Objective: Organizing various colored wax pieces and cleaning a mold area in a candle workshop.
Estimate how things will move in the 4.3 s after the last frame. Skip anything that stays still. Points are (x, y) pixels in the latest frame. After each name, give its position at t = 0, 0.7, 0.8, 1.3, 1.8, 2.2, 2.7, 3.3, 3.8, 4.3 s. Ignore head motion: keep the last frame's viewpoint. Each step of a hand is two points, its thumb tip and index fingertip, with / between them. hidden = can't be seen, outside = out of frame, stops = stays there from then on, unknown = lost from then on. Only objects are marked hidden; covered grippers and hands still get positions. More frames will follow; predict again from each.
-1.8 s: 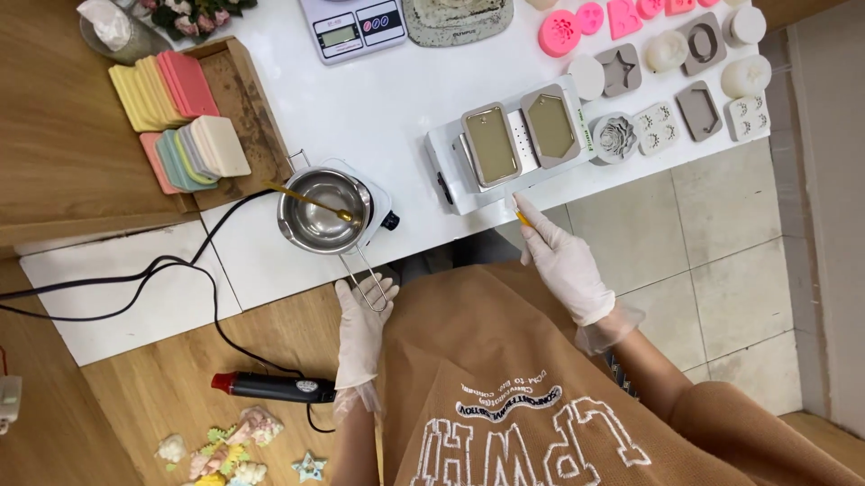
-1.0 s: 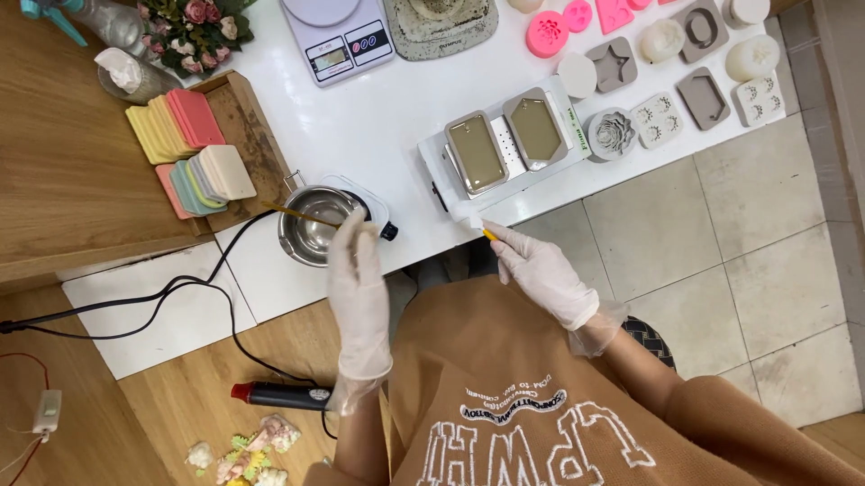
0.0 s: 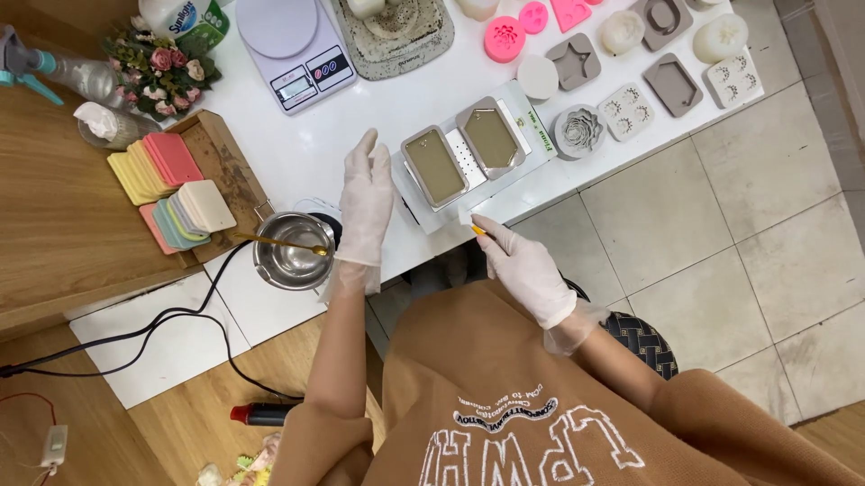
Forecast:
yellow-handled palette knife: (477, 229) (479, 206) (479, 203) (502, 166) (480, 180) (484, 178) (489, 183) (494, 185) (519, 192) (492, 188)
left hand: (382, 150)/(371, 131) (398, 134)/(415, 129) (398, 135)/(415, 129) (415, 145)/(389, 119) (459, 212)/(399, 118) (456, 214)/(402, 119) (458, 212)/(403, 119) (459, 213)/(404, 118) (454, 218)/(401, 125) (458, 206)/(393, 132)
right hand: (482, 243)/(475, 220) (486, 208)/(462, 201) (486, 207)/(462, 199) (509, 179)/(507, 177) (480, 186)/(465, 160) (487, 180)/(465, 171) (491, 186)/(471, 183) (497, 192)/(477, 206) (527, 173)/(519, 202) (495, 188)/(495, 202)

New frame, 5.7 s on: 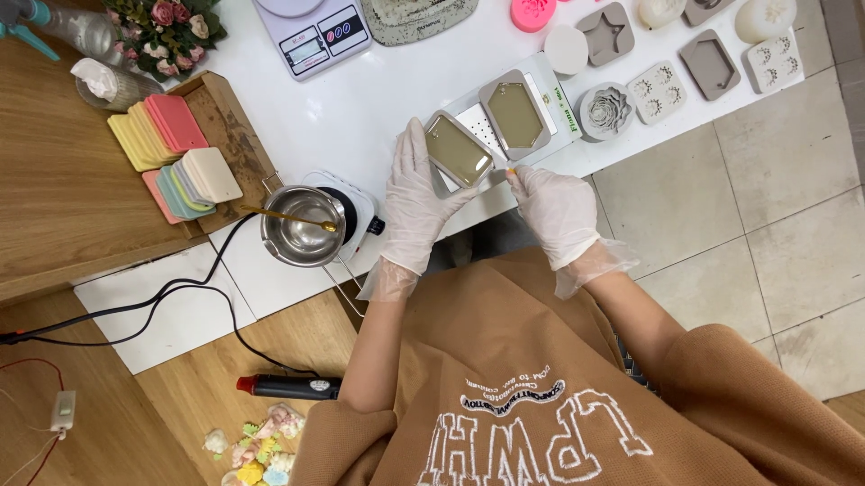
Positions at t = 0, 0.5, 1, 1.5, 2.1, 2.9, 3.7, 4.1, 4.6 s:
yellow-handled palette knife: (511, 170) (488, 190) (533, 191) (536, 202) (404, 250) (359, 235) (416, 246) (388, 255) (311, 293)
gray rectangular mold filled with wax: (457, 150) (459, 149) (470, 153) (460, 157) (479, 151) stops
left hand: (480, 196)/(411, 121) (479, 196)/(411, 121) (475, 201)/(440, 103) (471, 209)/(429, 99) (157, 347)/(229, 240) (334, 259)/(371, 276) (355, 270)/(394, 274) (243, 389)/(284, 318) (191, 436)/(260, 301)
right hand: (506, 176)/(523, 185) (487, 195)/(495, 193) (539, 179)/(514, 213) (544, 192)/(537, 232) (410, 234)/(407, 275) (356, 242)/(381, 240) (410, 251)/(437, 248) (391, 265)/(396, 247) (348, 292)/(285, 278)

